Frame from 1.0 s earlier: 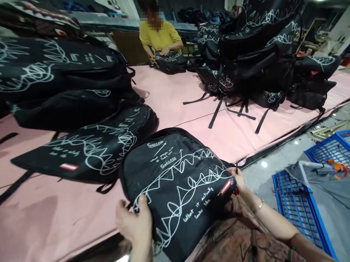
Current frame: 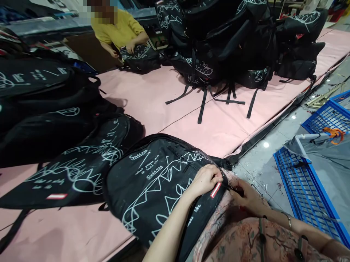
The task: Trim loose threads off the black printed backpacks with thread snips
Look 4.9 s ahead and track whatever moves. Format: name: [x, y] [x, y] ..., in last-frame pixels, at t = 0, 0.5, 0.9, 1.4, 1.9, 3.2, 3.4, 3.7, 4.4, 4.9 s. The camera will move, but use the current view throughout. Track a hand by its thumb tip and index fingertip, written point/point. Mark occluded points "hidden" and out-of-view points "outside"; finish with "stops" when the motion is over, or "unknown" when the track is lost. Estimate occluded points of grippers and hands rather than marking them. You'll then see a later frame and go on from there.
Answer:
black printed backpack: [161, 191] [162, 192] [165, 190] [168, 192] [166, 192] [162, 195] [162, 196] [160, 197] [154, 206] [161, 201]
thread snips with red ribbon: [233, 177] [234, 186] [236, 176] [231, 172] [228, 176] [219, 189] [221, 191] [229, 201] [227, 195] [228, 174]
left hand: [221, 178]/[219, 182] [221, 174]/[220, 178] [203, 177]/[204, 168] [211, 203]/[210, 197] [211, 201]/[212, 199] [207, 204]/[210, 203] [206, 204]/[209, 203] [205, 203]/[208, 204] [205, 209]/[208, 210] [224, 221]/[232, 207]

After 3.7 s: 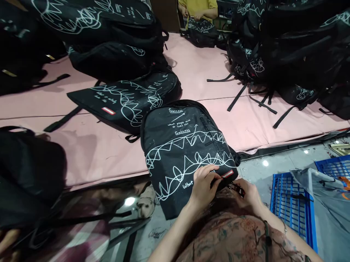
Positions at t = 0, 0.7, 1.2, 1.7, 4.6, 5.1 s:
black printed backpack: [186, 153] [182, 156] [185, 156] [184, 156] [203, 154] [197, 152]
thread snips with red ribbon: [236, 188] [238, 183] [244, 166] [244, 163] [236, 124] [237, 115]
left hand: [218, 179]/[220, 180] [220, 182]/[222, 184] [230, 201]/[242, 194] [229, 197]/[240, 195] unknown
right hand: [233, 191]/[232, 184] [235, 183]/[234, 182] [243, 169]/[243, 168] [241, 167]/[242, 166] [227, 125]/[232, 127] [230, 116]/[230, 120]

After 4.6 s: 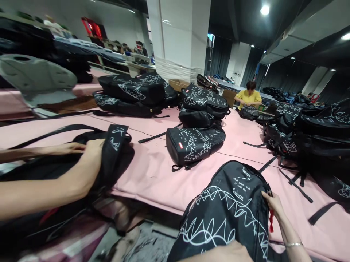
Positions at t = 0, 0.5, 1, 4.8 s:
black printed backpack: [229, 217] [230, 211] [234, 210] hidden
thread snips with red ribbon: [270, 195] [275, 187] [275, 185] hidden
right hand: [261, 192]/[265, 197] [269, 185]/[267, 189] [269, 183]/[267, 186] unknown

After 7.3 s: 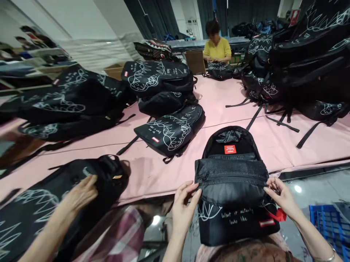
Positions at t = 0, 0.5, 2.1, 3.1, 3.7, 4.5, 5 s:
black printed backpack: [232, 186] [236, 188] [237, 183] [231, 187] [226, 193] [217, 197] [216, 196]
thread snips with red ribbon: [273, 191] [280, 190] [282, 183] [280, 173] [258, 145] [250, 190] [250, 158]
left hand: [199, 192]/[198, 186] [203, 200]/[201, 194] unknown
right hand: [264, 188]/[268, 187] [267, 189]/[273, 192] [272, 180]/[272, 184] [282, 168]/[277, 164] [261, 148]/[251, 135] [256, 174]/[241, 170] [251, 160]/[243, 144]

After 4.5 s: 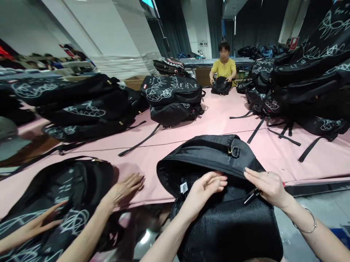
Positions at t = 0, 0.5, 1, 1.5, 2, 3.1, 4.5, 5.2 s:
black printed backpack: [221, 200] [220, 200] [220, 194] [219, 186] [220, 186] [221, 188] [220, 197] [220, 197]
thread snips with red ribbon: [252, 196] [253, 165] [249, 166] [250, 169] [247, 170] [251, 171] [219, 159] [216, 158]
left hand: [220, 179]/[224, 175] [224, 174]/[227, 170] [226, 176]/[230, 170] [226, 165]/[228, 164] [229, 166]/[230, 165] [230, 169]/[229, 166] [207, 183]/[206, 177] [211, 184]/[215, 178]
right hand: [258, 181]/[244, 176] [253, 167]/[246, 152] [243, 168]/[239, 161] [250, 175]/[249, 168] [249, 176]/[247, 171] [254, 176]/[252, 176] [223, 160]/[219, 157] [223, 157]/[218, 156]

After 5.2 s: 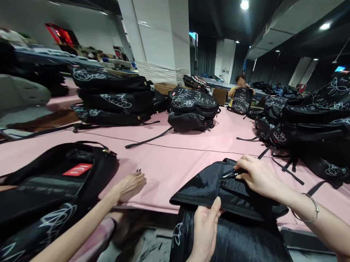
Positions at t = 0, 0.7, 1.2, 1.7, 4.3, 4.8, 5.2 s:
black printed backpack: [230, 215] [223, 219] [230, 220] [229, 216] [217, 205] [222, 206] [230, 209]
thread snips with red ribbon: [232, 174] [240, 173] [245, 173] [238, 179] hidden hidden hidden
left hand: [225, 198]/[225, 194] [217, 203]/[218, 194] [218, 197]/[218, 191] [221, 197]/[217, 197] [211, 181]/[207, 196] [186, 194]/[181, 211] [215, 196]/[222, 186]

